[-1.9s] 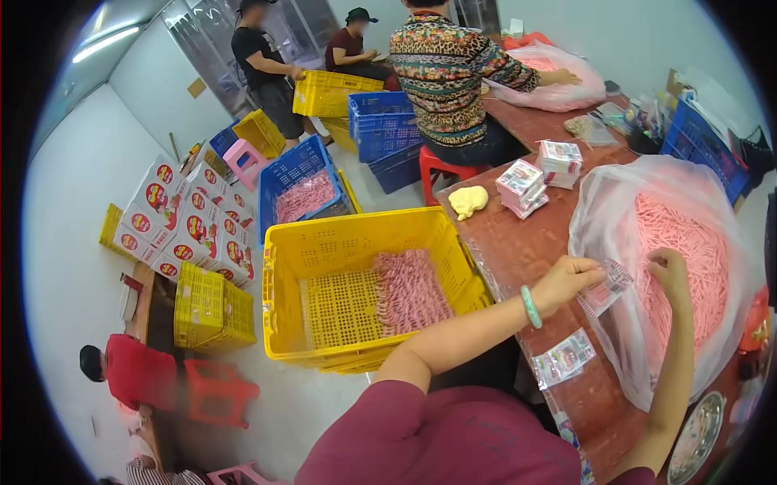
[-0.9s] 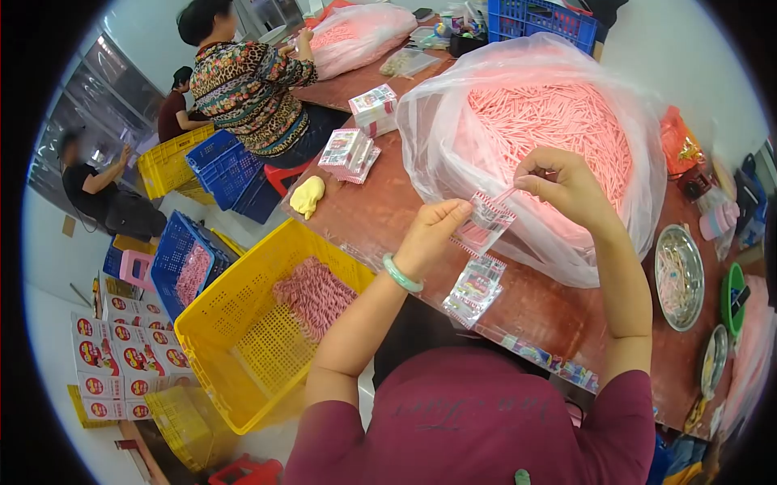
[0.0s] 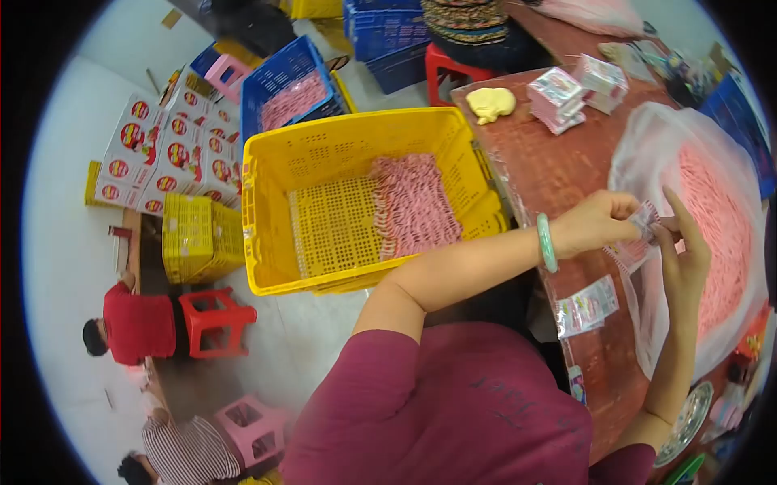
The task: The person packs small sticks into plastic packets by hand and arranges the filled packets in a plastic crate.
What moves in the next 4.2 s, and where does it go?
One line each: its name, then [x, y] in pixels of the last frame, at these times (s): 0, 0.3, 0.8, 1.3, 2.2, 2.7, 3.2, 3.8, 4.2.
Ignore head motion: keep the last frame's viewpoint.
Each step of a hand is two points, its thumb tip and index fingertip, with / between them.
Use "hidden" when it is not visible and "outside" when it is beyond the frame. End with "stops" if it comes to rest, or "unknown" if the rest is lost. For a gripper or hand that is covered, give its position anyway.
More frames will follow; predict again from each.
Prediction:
small printed plastic packet: [636, 235] [488, 169] hidden hidden hidden hidden hidden hidden hidden
small printed plastic packet: [586, 307] [586, 307] [586, 307] [586, 307] [596, 293] [589, 305] [598, 303] [593, 301] [596, 278]
left hand: [642, 232]/[648, 226] [494, 179]/[489, 168] [384, 255]/[383, 251] [395, 231]/[387, 225] [595, 293]/[597, 283] [591, 292]/[601, 280] [584, 292]/[609, 280] [591, 286]/[603, 282] [590, 267]/[602, 267]
right hand: [662, 231]/[667, 193] [577, 192]/[565, 147] [671, 206]/[668, 186] [681, 228]/[683, 204] [718, 184]/[718, 168] [715, 170]/[724, 169] [712, 174]/[716, 171] [706, 169]/[710, 176] [707, 176]/[711, 180]

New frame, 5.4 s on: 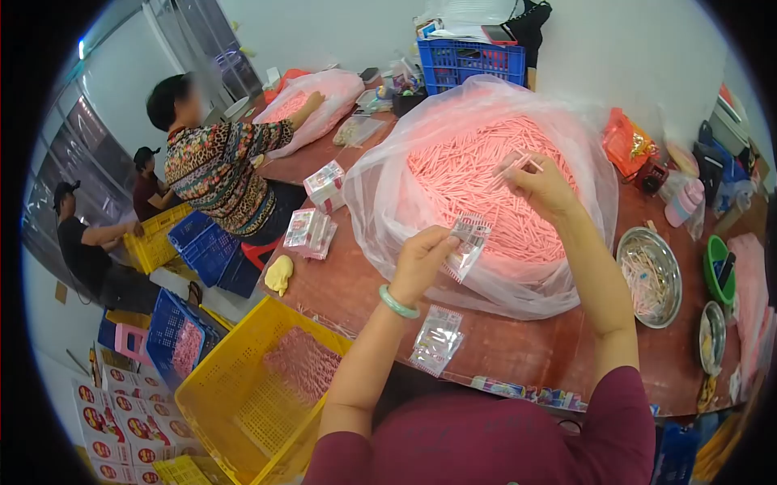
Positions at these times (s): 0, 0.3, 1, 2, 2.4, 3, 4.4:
small printed plastic packet: [466, 247] [472, 238] [481, 220] [390, 213] [387, 238] [424, 246] [339, 284]
small bunch of pink sticks: [517, 164] [509, 174] [495, 173] [393, 223] [388, 245] [421, 258] hidden
left hand: [455, 242]/[461, 244] [459, 237]/[466, 235] [470, 216]/[478, 212] [380, 209]/[391, 201] [372, 233]/[386, 226] [411, 234]/[427, 235] [335, 293]/[331, 282]
right hand: [505, 173]/[502, 169] [498, 186]/[496, 182] [490, 187]/[482, 179] [487, 151]/[480, 144] [470, 145]/[467, 143] [481, 156]/[479, 151] [369, 276]/[341, 259]

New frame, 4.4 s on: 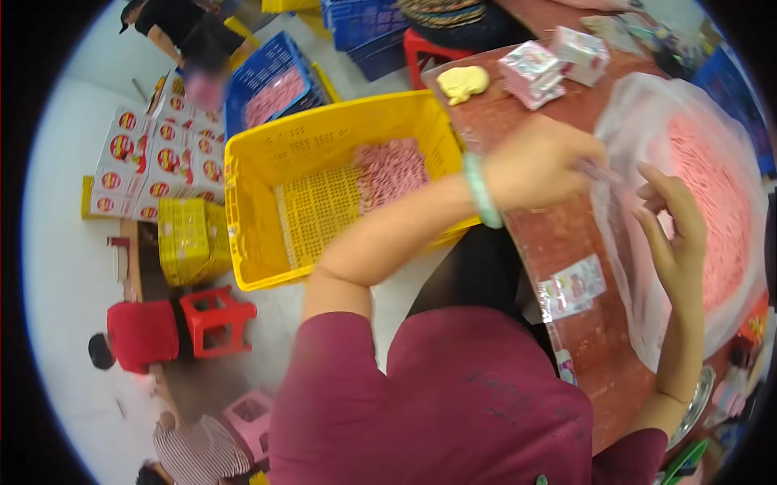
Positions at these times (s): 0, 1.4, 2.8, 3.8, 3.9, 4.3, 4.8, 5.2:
small printed plastic packet: [572, 287] [572, 287] [575, 271] [576, 256] [576, 246] [661, 276] [689, 279] [709, 267]
small bunch of pink sticks: hidden hidden hidden [711, 156] [724, 177] [735, 248] [745, 281] [732, 270]
left hand: [590, 185]/[594, 168] [579, 270]/[579, 257] [580, 258]/[582, 254] [577, 241]/[584, 241] [583, 233]/[591, 230] [669, 262]/[672, 261] [698, 271]/[699, 267] [717, 259]/[721, 254]
right hand: [643, 213]/[643, 169] [711, 233]/[715, 219] [688, 145]/[686, 139] [707, 163]/[710, 164] [715, 182]/[718, 184] [731, 232]/[729, 230] [742, 277]/[742, 271] [739, 261]/[739, 241]

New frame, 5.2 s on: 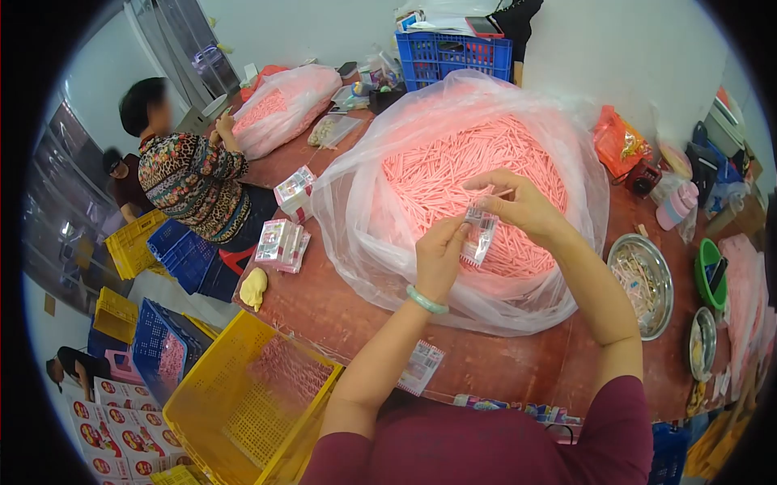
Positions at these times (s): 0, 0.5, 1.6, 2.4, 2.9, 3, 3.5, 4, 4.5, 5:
small printed plastic packet: [477, 234] [475, 212] [432, 234] [268, 399] hidden hidden hidden hidden hidden hidden
small printed plastic packet: [419, 367] [419, 367] [419, 367] [419, 367] [419, 367] [419, 367] [419, 367] [411, 358] [390, 342] [387, 341]
small bunch of pink sticks: [483, 216] [475, 217] [439, 237] hidden hidden hidden hidden hidden hidden hidden
left hand: [467, 227]/[470, 218] [480, 217]/[482, 202] [430, 221]/[439, 207] [270, 398]/[271, 401] [303, 424]/[304, 427] [308, 427]/[305, 428] [400, 358]/[386, 350] [393, 350]/[390, 346] [383, 339]/[370, 324] [380, 337]/[374, 331]
right hand: [478, 204]/[469, 189] [479, 184]/[470, 157] [445, 209]/[428, 181] [414, 235]/[403, 218] [421, 231]/[413, 218] [412, 229]/[407, 212] [445, 247]/[438, 236] [470, 249]/[463, 238] [404, 154]/[399, 150] [395, 168]/[406, 169]

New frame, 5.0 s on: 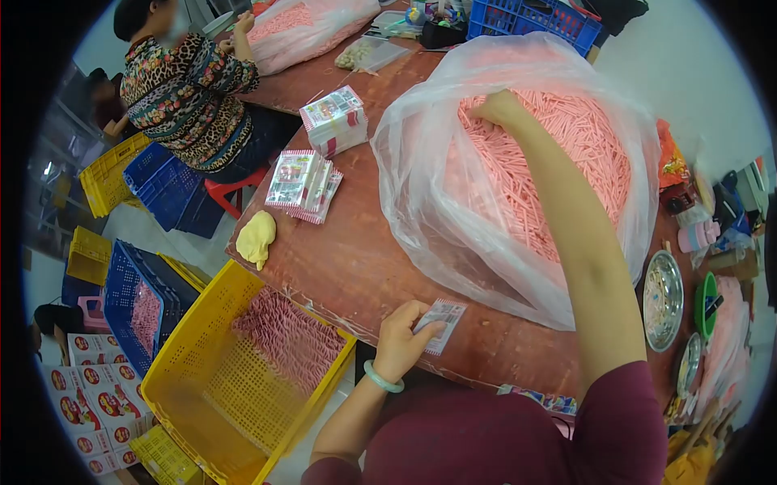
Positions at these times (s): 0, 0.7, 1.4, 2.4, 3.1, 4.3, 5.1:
small printed plastic packet: [439, 325] [438, 331] [437, 328] [452, 326] [562, 288] [566, 258] [270, 371]
small bunch of pink sticks: hidden hidden hidden [549, 140] [639, 253] [577, 273] hidden
left hand: [441, 324]/[434, 316] [435, 330]/[429, 323] [432, 326]/[429, 321] [456, 318]/[459, 308] [567, 289]/[570, 282] [580, 270]/[583, 240] [269, 383]/[268, 387]
right hand: [469, 115]/[480, 120] [470, 125]/[480, 124] [471, 88]/[470, 81] [537, 136]/[538, 136] [634, 259]/[634, 251] [597, 252]/[589, 219] [551, 178]/[540, 161]

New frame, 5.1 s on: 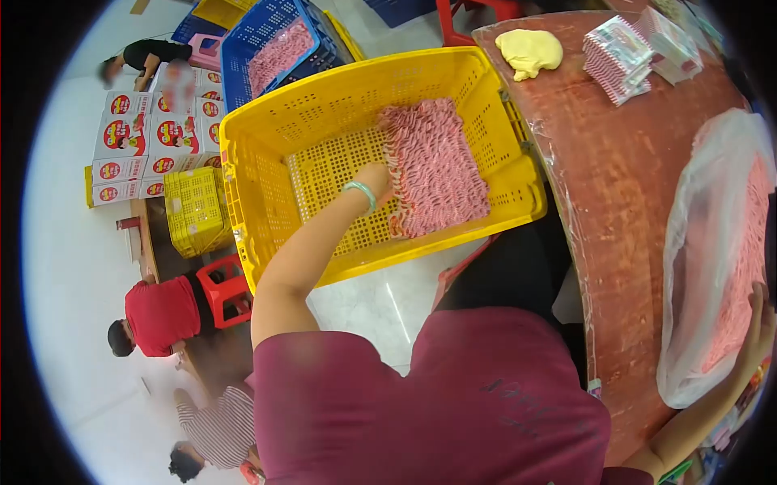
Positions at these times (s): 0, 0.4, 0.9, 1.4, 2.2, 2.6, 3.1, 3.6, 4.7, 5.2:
stack of empty printed packets: [617, 53] [617, 53] [617, 53] [617, 53] [617, 53] [617, 53] [617, 53] [617, 53] [647, 46] [702, 308]
left hand: [384, 191]/[379, 195] [396, 217]/[378, 213] [395, 223]/[389, 217] [392, 218]/[393, 213] [373, 163]/[368, 160] [554, 146]/[565, 131] unknown

